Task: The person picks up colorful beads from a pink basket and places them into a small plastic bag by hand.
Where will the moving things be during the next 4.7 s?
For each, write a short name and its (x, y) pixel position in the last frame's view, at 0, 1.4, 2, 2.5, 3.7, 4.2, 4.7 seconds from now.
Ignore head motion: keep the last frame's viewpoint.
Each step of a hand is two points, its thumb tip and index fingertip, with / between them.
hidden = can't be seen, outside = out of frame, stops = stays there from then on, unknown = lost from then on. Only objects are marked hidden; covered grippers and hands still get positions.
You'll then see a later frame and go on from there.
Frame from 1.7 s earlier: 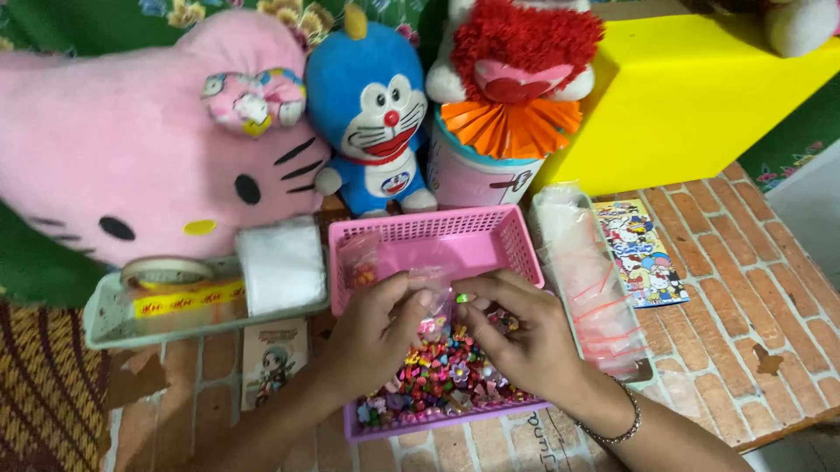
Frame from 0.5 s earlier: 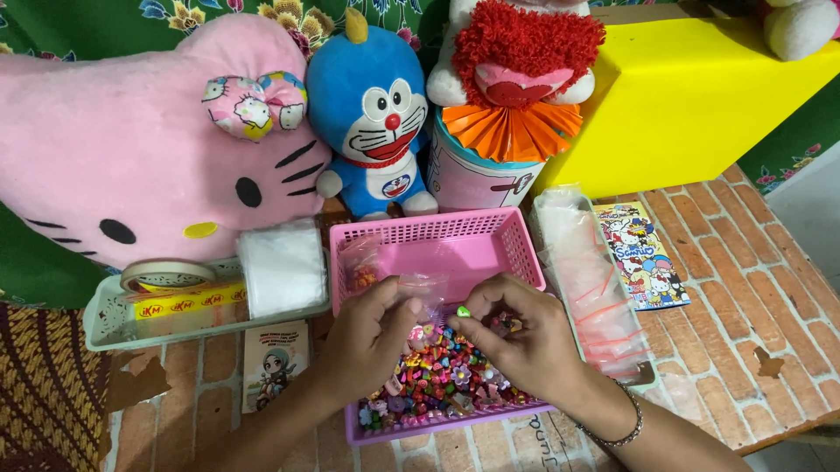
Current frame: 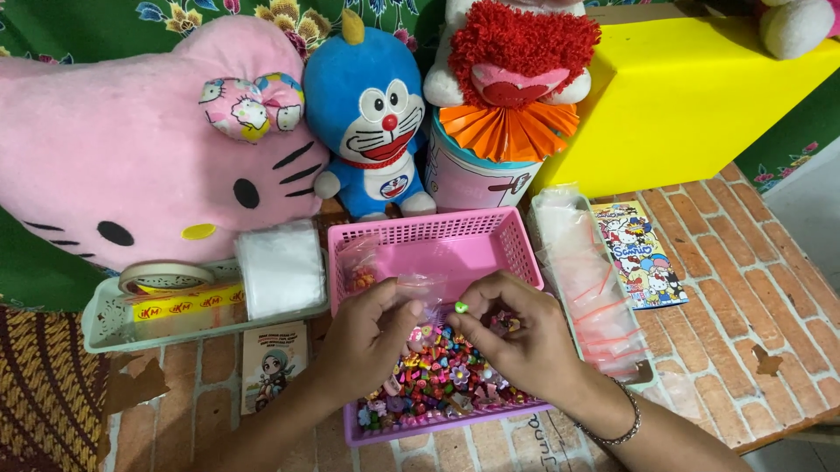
small clear zip bag: (420, 304) (420, 304) (425, 308) (433, 319) (432, 326) (438, 329) (439, 330)
green bead: (461, 307) (457, 308) (461, 302) (460, 303) hidden hidden (444, 327)
left hand: (419, 307)/(433, 297) (423, 310)/(429, 302) (423, 310)/(437, 298) (429, 322)/(440, 322) (437, 330)/(449, 317) (434, 328)/(452, 309) (435, 325)/(448, 333)
right hand: (452, 321)/(464, 313) (453, 320)/(457, 305) (459, 313)/(452, 294) (464, 312)/(456, 296) (448, 325)/(433, 310) (455, 316)/(447, 313) (452, 321)/(439, 316)

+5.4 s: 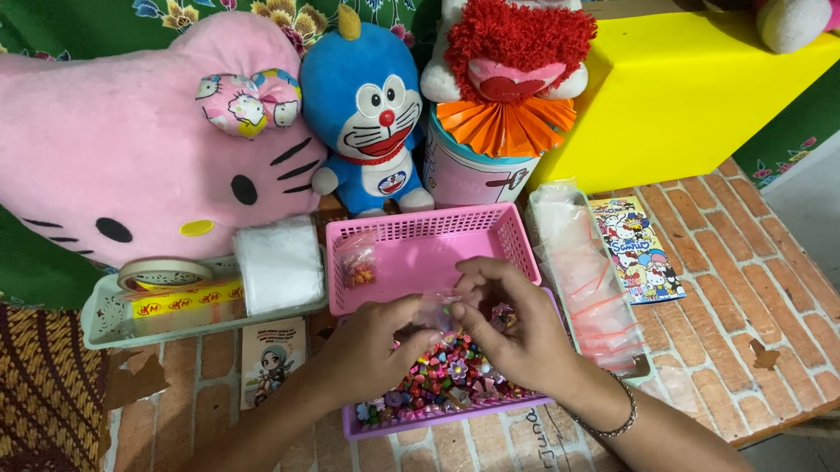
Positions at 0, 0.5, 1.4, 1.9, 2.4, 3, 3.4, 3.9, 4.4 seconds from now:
small clear zip bag: (434, 313) (434, 311) (436, 312) (438, 318) (431, 308) (430, 297) (428, 287) (404, 275) (402, 282)
green bead: (444, 319) (444, 311) (441, 312) (443, 320) (431, 322) (433, 309) (434, 301) hidden hidden
left hand: (439, 338)/(450, 324) (444, 338)/(456, 298) (426, 314)/(420, 338) (431, 323)/(434, 338) (423, 307)/(427, 326) (438, 318)/(439, 326) (431, 303)/(443, 301) (412, 292)/(415, 298) (409, 295)/(414, 289)
right hand: (456, 310)/(458, 270) (457, 306)/(458, 294) (454, 311)/(452, 290) (452, 317)/(453, 299) (451, 315)/(449, 279) (455, 313)/(459, 272) (445, 319)/(452, 272) (439, 342)/(428, 336) (433, 382)/(414, 354)

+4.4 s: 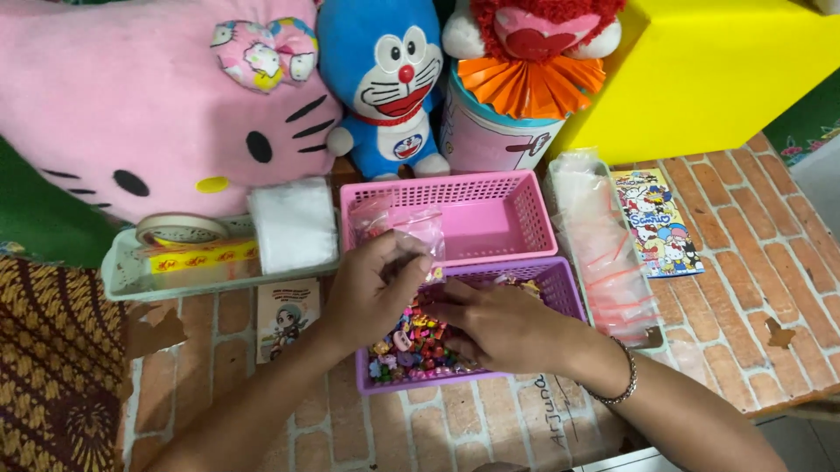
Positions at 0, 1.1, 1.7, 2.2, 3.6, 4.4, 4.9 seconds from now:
green bead: hidden hidden (418, 259) (422, 266) (426, 269) stops
left hand: (426, 257)/(430, 252) (419, 255)/(421, 264) (410, 249)/(414, 273) (415, 252)/(430, 273) (420, 256)/(420, 288) (419, 256)/(428, 281) (423, 260)/(435, 260)
right hand: (446, 344)/(427, 317) (449, 312)/(424, 304) (456, 285)/(442, 272) (459, 279)/(447, 259) (453, 277)/(456, 261) (464, 270)/(454, 253) (460, 273)/(454, 259)

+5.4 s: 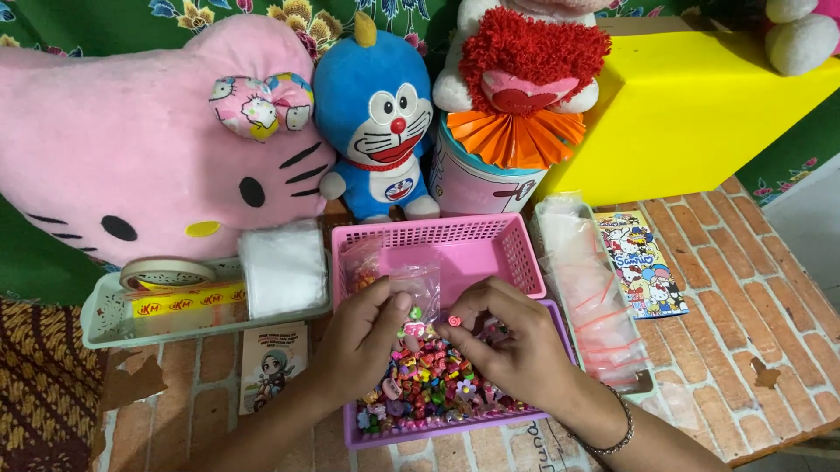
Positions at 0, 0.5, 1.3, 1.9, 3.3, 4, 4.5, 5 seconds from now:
right hand: (439, 330)/(456, 326) (452, 324)/(445, 310) (455, 322)/(442, 305) (448, 325)/(443, 310) (452, 324)/(454, 315) (455, 321)/(454, 315) (452, 321)/(453, 314) (449, 325)/(450, 310)

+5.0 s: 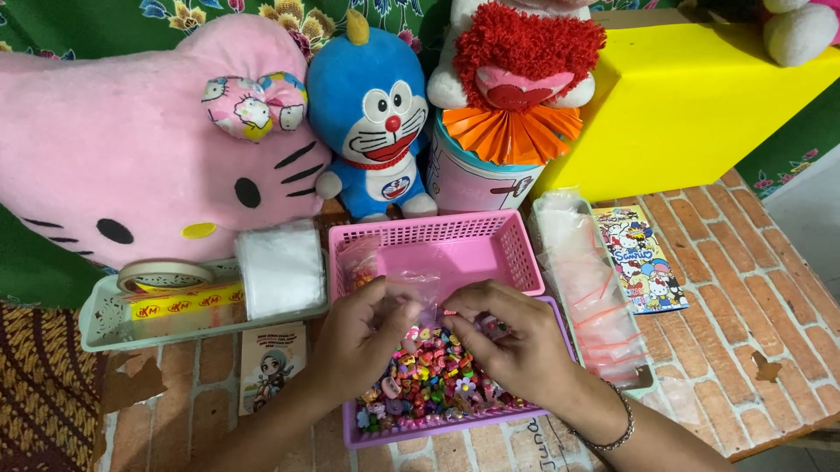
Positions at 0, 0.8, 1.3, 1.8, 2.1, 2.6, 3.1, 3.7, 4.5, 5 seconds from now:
small clear zip bag: (416, 303) (433, 321) (433, 324) (431, 320) (431, 323) (435, 326) (438, 315) (433, 314) stops
green bead: hidden hidden hidden hidden hidden (448, 339) (450, 326) (445, 323) (438, 319) (436, 321)
pink-red bead: (449, 312) (454, 309) hidden hidden hidden hidden (445, 319) (435, 314) (429, 314) (429, 321)
left hand: (412, 310)/(424, 305) (425, 327)/(411, 351) (430, 328)/(437, 331) (431, 328)/(430, 338) (431, 330)/(442, 319) (440, 345)/(442, 317) (439, 342)/(442, 308) (428, 324)/(444, 302) (428, 327)/(441, 316) (431, 334)/(431, 338)
right hand: (446, 323)/(446, 308) (467, 312)/(460, 311) (453, 322)/(437, 313) (442, 325)/(429, 307) (453, 319)/(437, 312) (461, 320)/(450, 310) (461, 308)/(458, 311) (441, 322)/(434, 314) (438, 330)/(451, 332) (443, 327)/(442, 328)

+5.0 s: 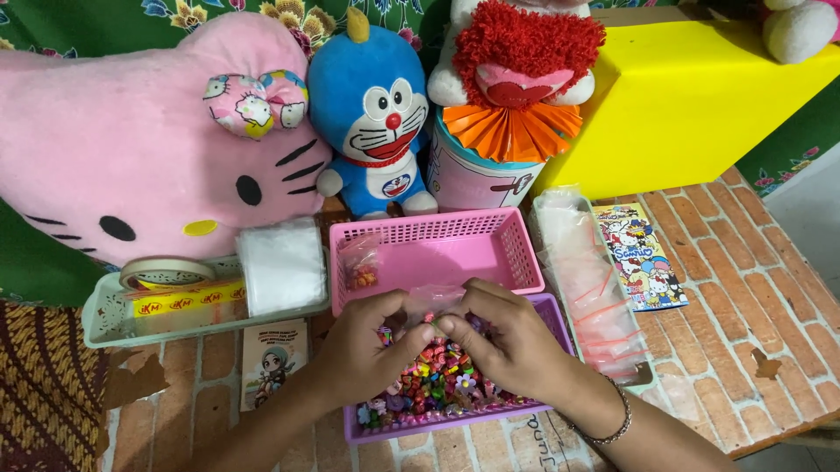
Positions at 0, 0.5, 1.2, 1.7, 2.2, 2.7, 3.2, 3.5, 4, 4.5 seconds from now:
green bead: (436, 317) (434, 318) (436, 312) (434, 314) (435, 316) (435, 316) (435, 315) (435, 314) (439, 327) (444, 332)
left hand: (431, 330)/(431, 334) (425, 320)/(444, 310) (415, 308)/(448, 292) (412, 301)/(444, 304) (414, 306)/(445, 301) (415, 307)/(445, 293) (416, 307)/(445, 290) (415, 306)/(438, 309) (425, 315)/(420, 335) (429, 323)/(436, 329)
right hand: (443, 323)/(442, 325) (436, 330)/(434, 310) (442, 316)/(447, 319) (444, 313)/(435, 311) (444, 314)/(453, 327) (444, 314)/(447, 324) (445, 313)/(448, 323) (447, 311)/(447, 320) (448, 313)/(450, 323) (456, 303)/(458, 316)

